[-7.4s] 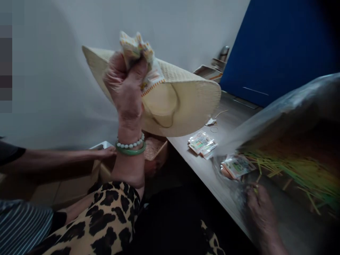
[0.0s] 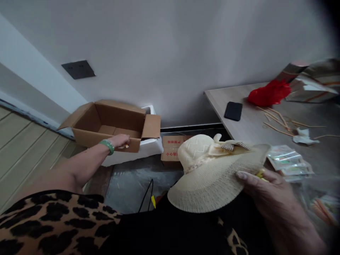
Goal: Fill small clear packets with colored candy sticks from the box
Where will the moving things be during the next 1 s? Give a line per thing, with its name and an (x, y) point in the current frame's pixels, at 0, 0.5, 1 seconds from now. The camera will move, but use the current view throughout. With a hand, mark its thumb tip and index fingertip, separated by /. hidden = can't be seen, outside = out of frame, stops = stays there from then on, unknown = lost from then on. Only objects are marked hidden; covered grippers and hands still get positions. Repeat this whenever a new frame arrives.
cream straw sun hat: (210, 174) (200, 172) (199, 172)
open brown cardboard box: (113, 126) (119, 129) (113, 117)
small clear printed packet: (126, 145) (126, 145) (124, 131)
small bunch of yellow candy sticks: (260, 174) (240, 173) (237, 172)
left hand: (127, 143)/(127, 143) (130, 144)/(129, 145) (122, 129)/(126, 131)
right hand: (236, 173)/(234, 167) (219, 172)/(215, 167) (218, 171)/(212, 165)

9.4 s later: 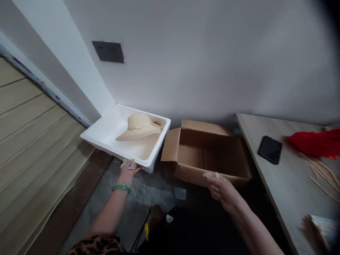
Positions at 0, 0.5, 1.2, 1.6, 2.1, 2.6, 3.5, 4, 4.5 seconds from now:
small clear printed packet: (129, 164) (138, 155) (189, 174) (189, 175) outside outside hidden hidden hidden
small bunch of yellow candy sticks: (217, 176) (259, 238) (268, 248) outside outside hidden hidden hidden hidden
right hand: (205, 176)/(206, 177) (246, 233)/(243, 232) (256, 239)/(250, 240) (280, 249)/outside outside unknown

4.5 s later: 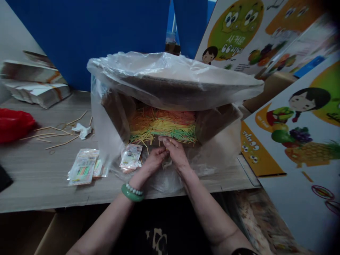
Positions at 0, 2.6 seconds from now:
pile of filled candy packets: (88, 166) (75, 183)
left hand: (173, 152)/(171, 157) (70, 192)/(76, 171)
right hand: (164, 140)/(159, 140) (87, 184)/(88, 171)

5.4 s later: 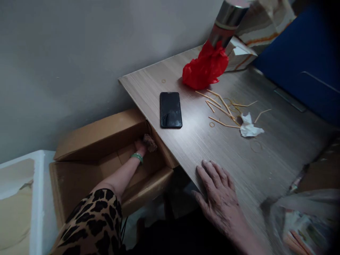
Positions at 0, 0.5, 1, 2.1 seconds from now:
stack of clear packets with orange edge: (303, 232) (303, 232) (303, 232) (324, 235)
right hand: (197, 188)/(196, 167) (194, 194)/(195, 171) outside/(310, 244) outside

